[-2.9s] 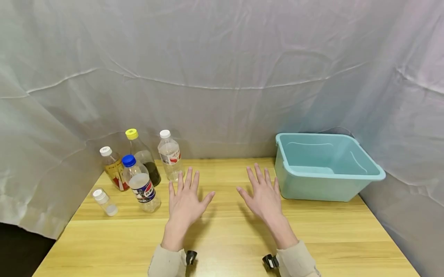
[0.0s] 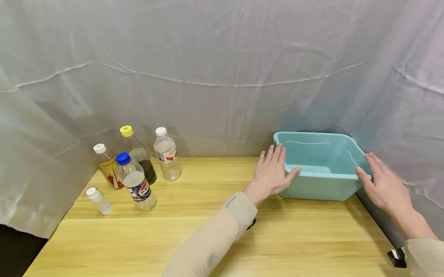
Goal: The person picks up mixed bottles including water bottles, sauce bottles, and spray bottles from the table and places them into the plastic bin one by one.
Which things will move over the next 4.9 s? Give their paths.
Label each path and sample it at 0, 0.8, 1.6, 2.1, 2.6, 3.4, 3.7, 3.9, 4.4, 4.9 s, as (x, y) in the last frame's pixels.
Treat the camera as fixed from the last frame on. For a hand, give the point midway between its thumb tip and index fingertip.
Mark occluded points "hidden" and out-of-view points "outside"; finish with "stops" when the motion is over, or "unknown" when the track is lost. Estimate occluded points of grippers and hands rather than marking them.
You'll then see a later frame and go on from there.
light blue plastic bin: (321, 166) (317, 166) (292, 170) (272, 172) (251, 174) (229, 177) stops
right hand: (363, 161) (362, 164) (335, 169) (313, 170) (295, 173) (270, 175) stops

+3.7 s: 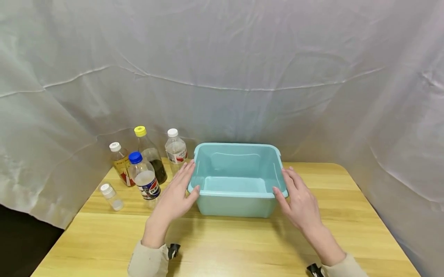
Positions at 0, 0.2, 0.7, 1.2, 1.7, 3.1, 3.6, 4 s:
Pepsi bottle with blue cap: (146, 180) (146, 180) (146, 180) (146, 180) (146, 180) (147, 178) (146, 173) (147, 166)
left hand: (198, 175) (198, 174) (189, 166) (138, 158) (137, 164) (144, 165) (142, 160) (144, 154)

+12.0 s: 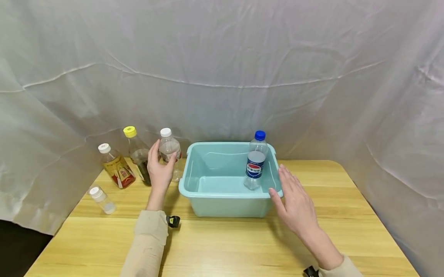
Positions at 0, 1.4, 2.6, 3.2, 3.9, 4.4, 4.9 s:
clear water bottle with white cap and red label: (171, 154) (167, 148) (162, 137) (176, 138) (212, 143) (224, 146) (230, 154)
left hand: (169, 147) (164, 140) (156, 134) (171, 137) (208, 138) (218, 139) (227, 146)

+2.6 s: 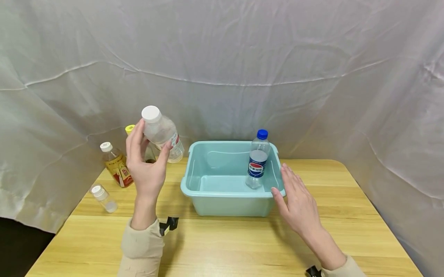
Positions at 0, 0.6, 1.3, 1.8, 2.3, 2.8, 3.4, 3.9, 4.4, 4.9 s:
clear water bottle with white cap and red label: (164, 135) (179, 137) (214, 142) (226, 144) (232, 153) (236, 162) stops
left hand: (158, 133) (173, 136) (210, 137) (220, 138) (229, 145) (235, 154) (235, 151) (235, 152) (237, 150) (234, 144)

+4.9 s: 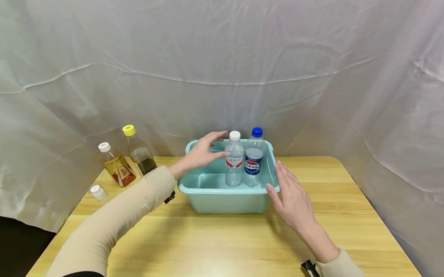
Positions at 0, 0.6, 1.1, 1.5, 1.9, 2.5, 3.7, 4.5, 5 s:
dark sauce bottle with yellow cap: (141, 153) (141, 153) (141, 153) (141, 153) (141, 153) (141, 153) (141, 153) (141, 145) (140, 140)
left hand: (230, 142) (198, 128) (168, 130) (141, 136) (132, 143) (136, 146) (140, 148) (141, 140) (139, 136)

